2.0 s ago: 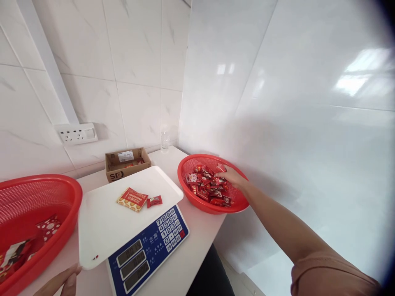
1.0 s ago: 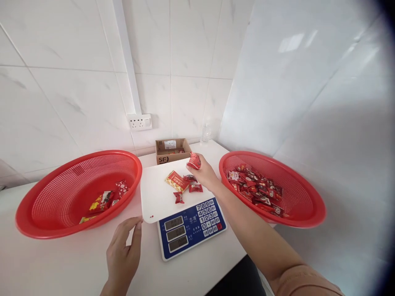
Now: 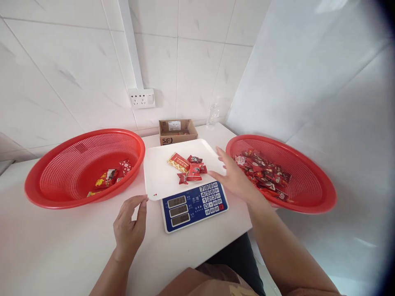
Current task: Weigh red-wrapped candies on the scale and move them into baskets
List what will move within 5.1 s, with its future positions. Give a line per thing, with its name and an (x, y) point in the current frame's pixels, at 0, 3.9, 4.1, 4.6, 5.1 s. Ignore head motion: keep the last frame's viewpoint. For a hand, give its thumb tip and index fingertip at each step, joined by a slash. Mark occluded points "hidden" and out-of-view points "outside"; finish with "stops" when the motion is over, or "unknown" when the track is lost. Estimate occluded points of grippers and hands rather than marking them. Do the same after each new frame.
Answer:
small orange-red candy: hidden hidden (256, 158) (209, 158) (209, 159)

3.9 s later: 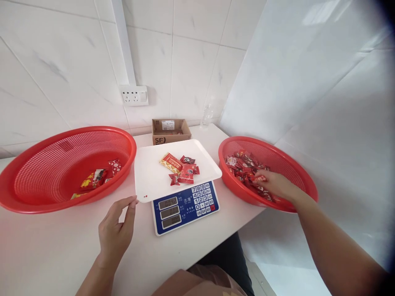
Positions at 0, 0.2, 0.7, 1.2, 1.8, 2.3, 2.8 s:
small orange-red candy: hidden (247, 159) (201, 158) stops

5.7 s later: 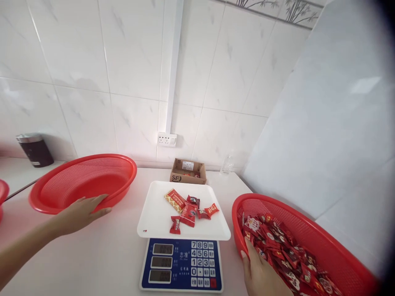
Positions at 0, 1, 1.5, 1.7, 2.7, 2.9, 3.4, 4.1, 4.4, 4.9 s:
yellow and red snack packet: (175, 200) (175, 200) (175, 200) (179, 203) (108, 202) stops
small red candy: (175, 224) (176, 220) (139, 203) (127, 197) stops
red and black candy: (193, 201) (193, 201) (193, 201) (193, 201) (193, 201) (193, 201) (181, 200) (168, 196) (138, 171) (119, 181)
large red candy packet: (189, 214) (189, 214) (189, 214) (189, 214) (189, 214) (189, 214) (181, 217) (173, 195) (131, 170) (95, 202)
red plastic basket: (85, 184) (105, 186) stops
left hand: (107, 201)/(106, 197) (182, 230)/(184, 218) (153, 189)/(153, 179) (169, 206)/(181, 194) (133, 217)/(134, 206) (131, 219)/(133, 212) (126, 219)/(129, 213) (127, 221)/(132, 217) (128, 222)/(133, 219) (131, 223)/(135, 218)
right hand: (248, 254)/(244, 239) (249, 253)/(247, 241) (249, 252)/(247, 240) (248, 253)/(247, 241) (202, 216)/(200, 204) (203, 212)/(199, 208) (175, 203)/(179, 197) (165, 189)/(170, 193) (128, 156)/(131, 162) (201, 206)/(199, 203)

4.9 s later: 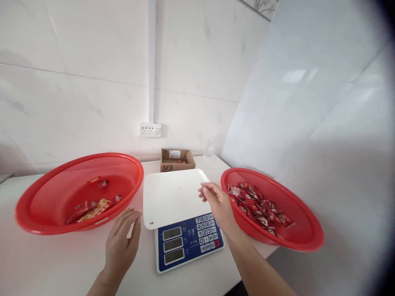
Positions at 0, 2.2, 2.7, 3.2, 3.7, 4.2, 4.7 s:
red packet with gold emblem: hidden (235, 169) (194, 192) stops
red and black candy: hidden hidden hidden hidden (235, 184) (171, 200) (171, 200)
red patterned candy packet: hidden hidden hidden hidden (239, 183) (199, 185) (184, 195)
right hand: (204, 186)/(200, 185) (230, 177)/(231, 163) (230, 191)/(227, 175) unknown

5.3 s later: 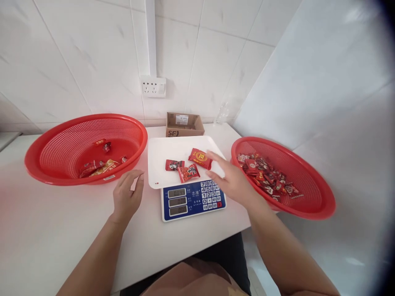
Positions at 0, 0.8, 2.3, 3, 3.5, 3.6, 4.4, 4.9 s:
dark red packet with white label: hidden hidden hidden hidden (265, 146) (259, 141) (190, 135) (183, 131)
small orange-red candy: hidden hidden hidden hidden (266, 156) (262, 151) (189, 150) (181, 150)
small orange-red candy: hidden hidden hidden hidden (258, 161) (250, 157) (180, 154) (176, 150)
left hand: (141, 177)/(144, 172) (143, 176)/(145, 171) (277, 186)/(273, 179) (270, 183)/(266, 178) (277, 155)/(276, 151) (274, 151)/(267, 149) (202, 141)/(192, 145) (195, 140)/(184, 144)
right hand: (207, 171)/(205, 151) (269, 186)/(268, 178) (275, 202)/(269, 195) (274, 201)/(271, 196) (276, 201)/(270, 191) (275, 201)/(269, 191) (272, 200)/(265, 190) (271, 201)/(264, 190)

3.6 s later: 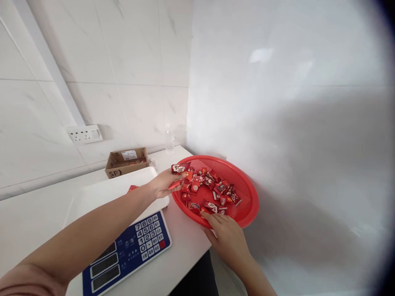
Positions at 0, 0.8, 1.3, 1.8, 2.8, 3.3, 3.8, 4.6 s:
dark red packet with white label: (179, 169) (110, 181) (104, 179) (146, 288) (128, 290) (182, 235) (207, 203) (208, 209)
small orange-red candy: (188, 175) (118, 195) (112, 196) stops
small orange-red candy: (175, 185) (100, 206) (99, 202) outside outside outside (127, 287) (112, 211)
left hand: (189, 175)/(188, 174) (117, 187)/(118, 190) (113, 187)/(110, 191) outside (126, 277)/(133, 275) (131, 287)/(137, 284) (126, 289)/(129, 281) (44, 265)/(43, 245)
right hand: (206, 224)/(201, 214) (206, 223)/(202, 212) (206, 224)/(203, 213) (158, 289)/(156, 245) outside (179, 224)/(174, 222) (203, 192)/(205, 188) (211, 201)/(217, 184)

